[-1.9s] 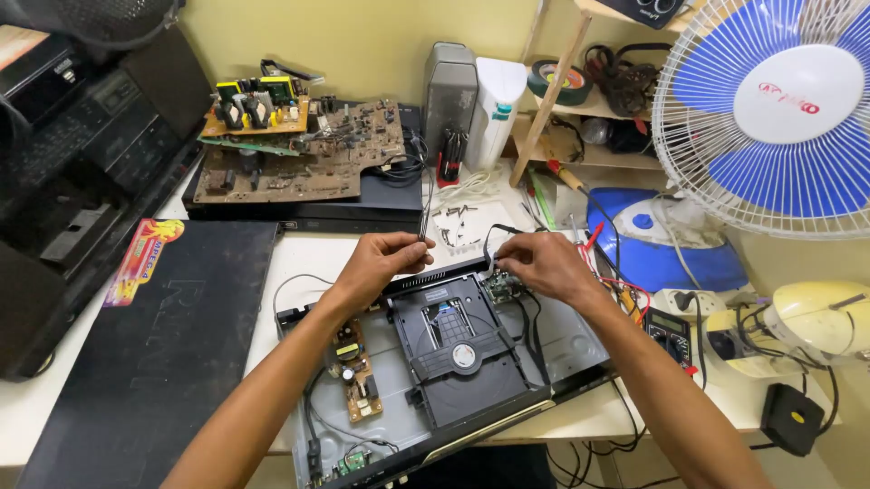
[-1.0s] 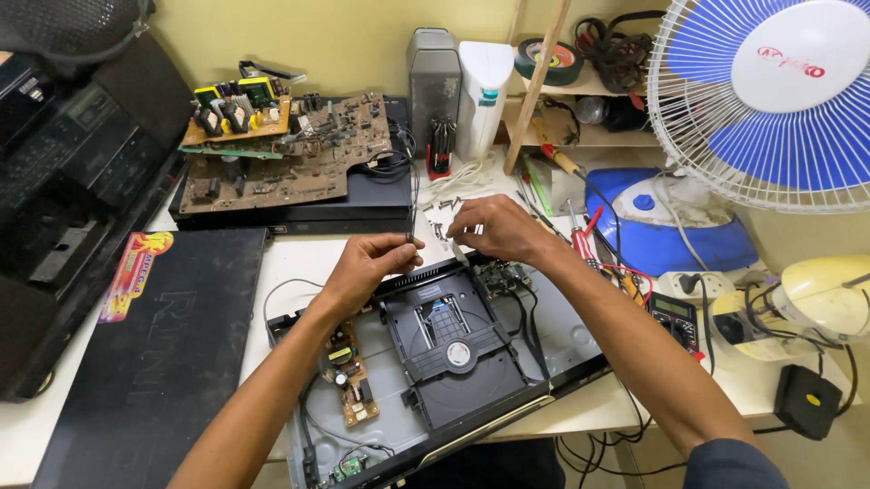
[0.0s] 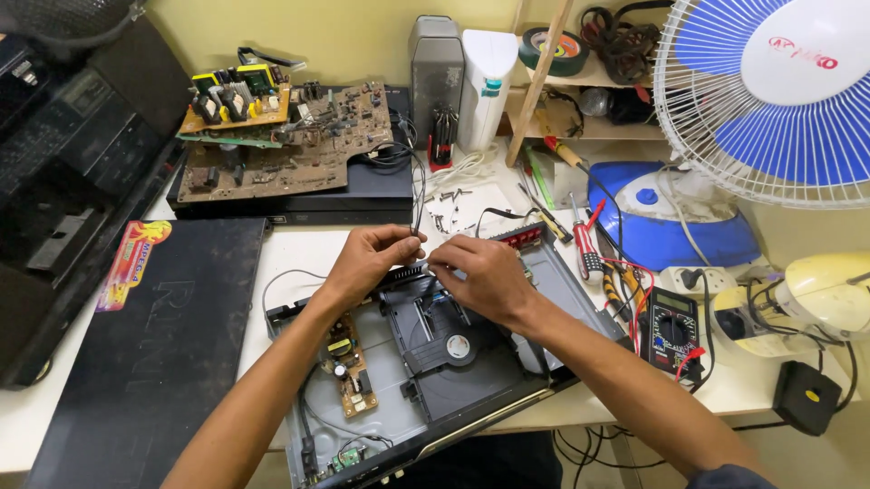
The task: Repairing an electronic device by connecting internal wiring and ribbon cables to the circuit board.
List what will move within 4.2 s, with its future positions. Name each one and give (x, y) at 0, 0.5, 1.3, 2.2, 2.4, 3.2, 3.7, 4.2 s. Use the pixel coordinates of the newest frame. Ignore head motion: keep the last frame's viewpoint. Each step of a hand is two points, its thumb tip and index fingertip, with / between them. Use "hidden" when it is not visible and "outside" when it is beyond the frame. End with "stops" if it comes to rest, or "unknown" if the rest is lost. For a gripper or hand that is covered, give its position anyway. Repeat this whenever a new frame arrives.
thin black wire with white connectors: (419, 204) (418, 202) (409, 204) (420, 203) (438, 208) (520, 238) (484, 189) (493, 223)
white ribbon cable: (427, 266) hidden hidden (444, 273) (444, 273) (444, 273) (444, 273) hidden
left hand: (421, 240)/(425, 233) (420, 240)/(424, 230) (412, 232)/(417, 227) (419, 234)/(432, 234) (436, 248)/(448, 249) (475, 300)/(490, 314) (427, 231)/(443, 238) (460, 262)/(472, 257)
right hand: (435, 264)/(429, 262) (420, 273)/(420, 278) (409, 269)/(403, 279) (482, 220)/(476, 202) (511, 205)/(519, 166) (515, 217)/(514, 207) (537, 239)/(524, 233) (528, 255)/(522, 243)

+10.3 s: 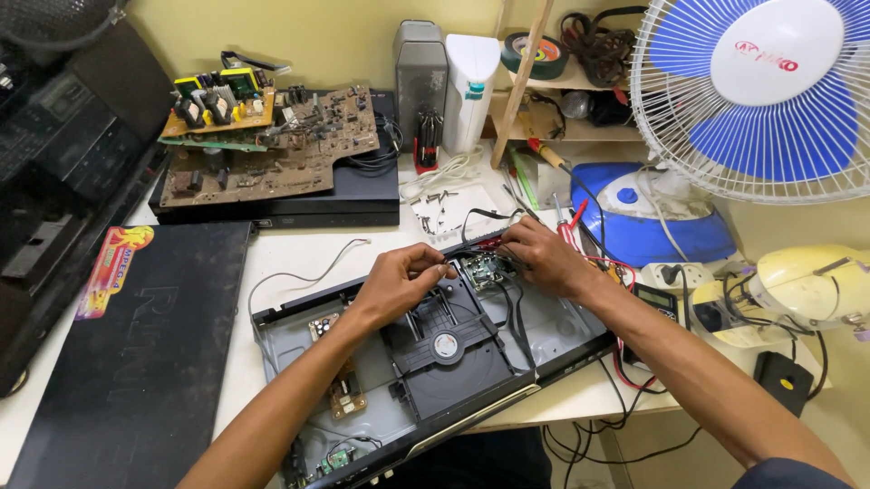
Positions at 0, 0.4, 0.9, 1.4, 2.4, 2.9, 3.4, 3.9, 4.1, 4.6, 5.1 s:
thin black wire with white connectors: (473, 249) (473, 247) (476, 247) (459, 189) (449, 185) (458, 180) (464, 216) (478, 249) (495, 293) (529, 302) (518, 302)
left hand: (443, 270)/(452, 263) (443, 269)/(452, 263) (442, 268)/(452, 261) (470, 276)/(472, 266) (487, 243)/(477, 228) (438, 192)/(428, 144) (421, 194)/(428, 194) (401, 231)/(412, 223) (421, 314)/(436, 308) (474, 395)/(494, 398) (481, 387)/(505, 391)
right hand: (508, 256)/(508, 257) (505, 253)/(508, 257) (515, 252)/(511, 239) (494, 273)/(487, 259) (495, 253)/(492, 236) (521, 246)/(516, 236) (538, 246)/(532, 236) (548, 261)/(538, 252) (549, 273)/(536, 268) (524, 245)/(537, 250) (499, 203)/(496, 201)

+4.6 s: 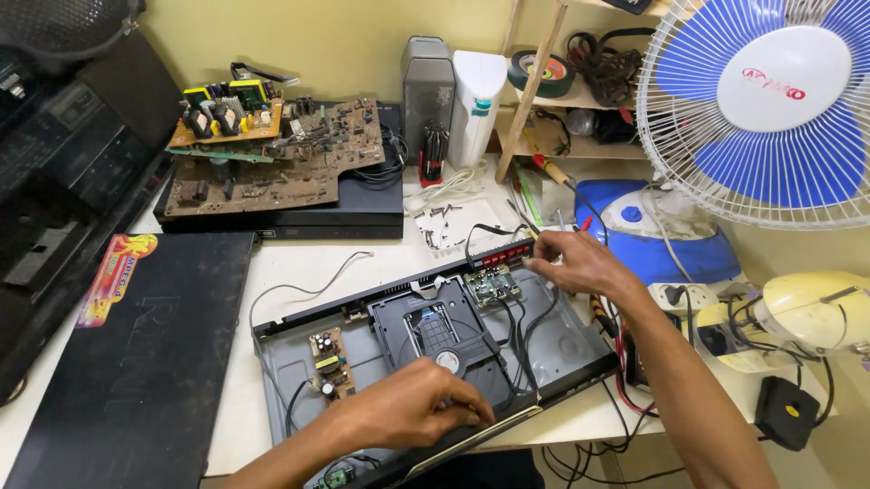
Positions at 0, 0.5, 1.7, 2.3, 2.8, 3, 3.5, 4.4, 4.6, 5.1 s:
flat black cable with white plug: (481, 227) (479, 214) (484, 214) (532, 221) (534, 244) (517, 246) (505, 260) (507, 228) (522, 225) (539, 260)
left hand: (475, 417)/(496, 421) (482, 409)/(507, 413) (482, 248)/(468, 216) (530, 232)/(534, 225) (529, 250)/(536, 240) (499, 248)/(510, 239) (497, 266)/(510, 257) (500, 209)/(515, 167) (503, 232)/(504, 198) (518, 292)/(534, 281)
right hand: (527, 263)/(540, 267) (503, 219)/(500, 217) (476, 250)/(473, 257) (540, 215)/(555, 201) (533, 222)/(535, 206) (526, 257)/(527, 224) (515, 267)/(515, 254) (495, 236)/(496, 219) (495, 227)/(501, 211) (526, 223)/(533, 214)

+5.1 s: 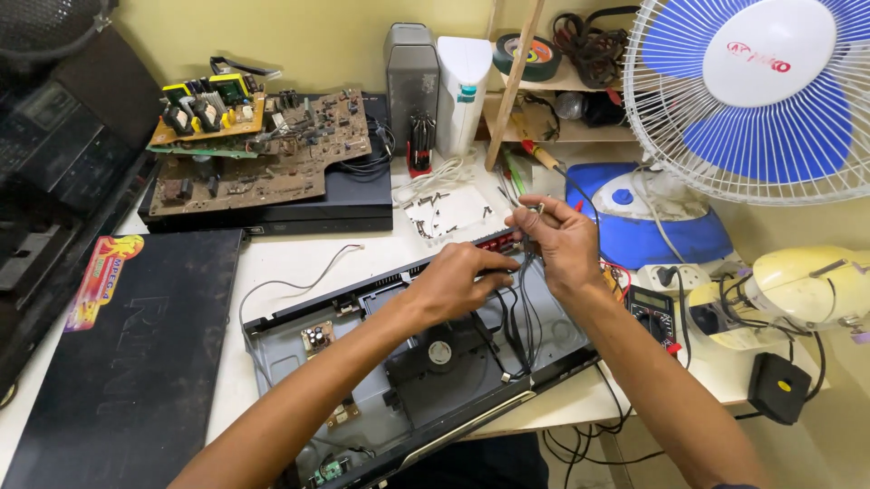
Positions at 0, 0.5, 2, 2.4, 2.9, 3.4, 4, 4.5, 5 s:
flat black cable with white plug: (525, 244) (523, 247) (353, 291) (358, 283) (357, 303) (351, 291) (418, 263) (420, 269) (424, 274)
left hand: (507, 278)/(523, 266) (489, 251)/(498, 243) (336, 304)/(338, 286) (341, 306)/(343, 268) (347, 310)/(355, 301) (341, 303)/(348, 293) (310, 317)/(319, 299) (310, 327)/(329, 316) (318, 321)/(333, 309)
right hand: (513, 208)/(520, 199) (524, 212)/(533, 216) (357, 299)/(347, 296) (366, 284)/(357, 277) (362, 303)/(357, 313) (353, 283)/(342, 284) (359, 302)/(358, 303) (352, 308)/(354, 309) (346, 303)/(347, 307)

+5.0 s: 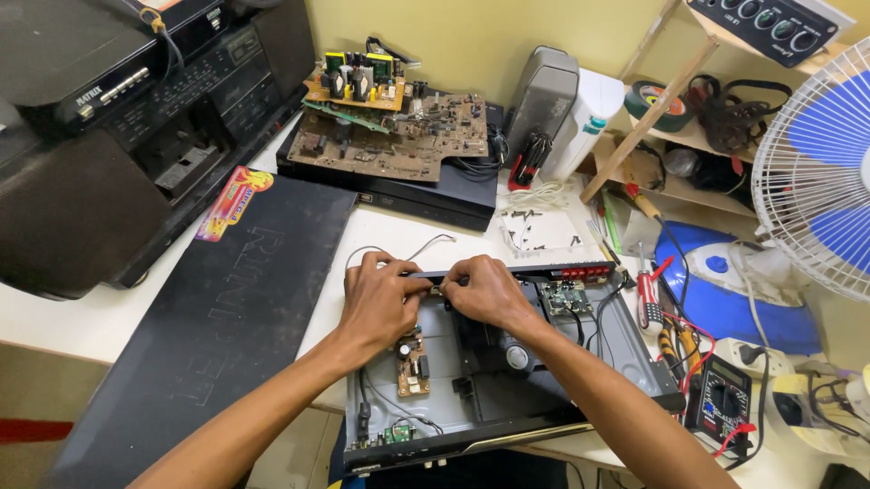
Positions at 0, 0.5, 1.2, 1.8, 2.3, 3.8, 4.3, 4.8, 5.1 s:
flat black cable with white plug: (523, 281) (525, 282) (525, 275) (526, 262) (524, 263) (521, 255) stops
left hand: (414, 296)/(428, 289) (424, 289)/(433, 293) (419, 289)/(431, 285) (432, 291)/(430, 273) (433, 294)/(432, 270) (463, 337)/(448, 286) (463, 339)/(447, 292) (464, 339)/(433, 294) (462, 340)/(433, 294)
right hand: (445, 287)/(441, 292) (451, 291)/(446, 293) (447, 290)/(449, 292) (452, 292)/(450, 276) (452, 292)/(452, 296) (458, 287)/(434, 288) stops

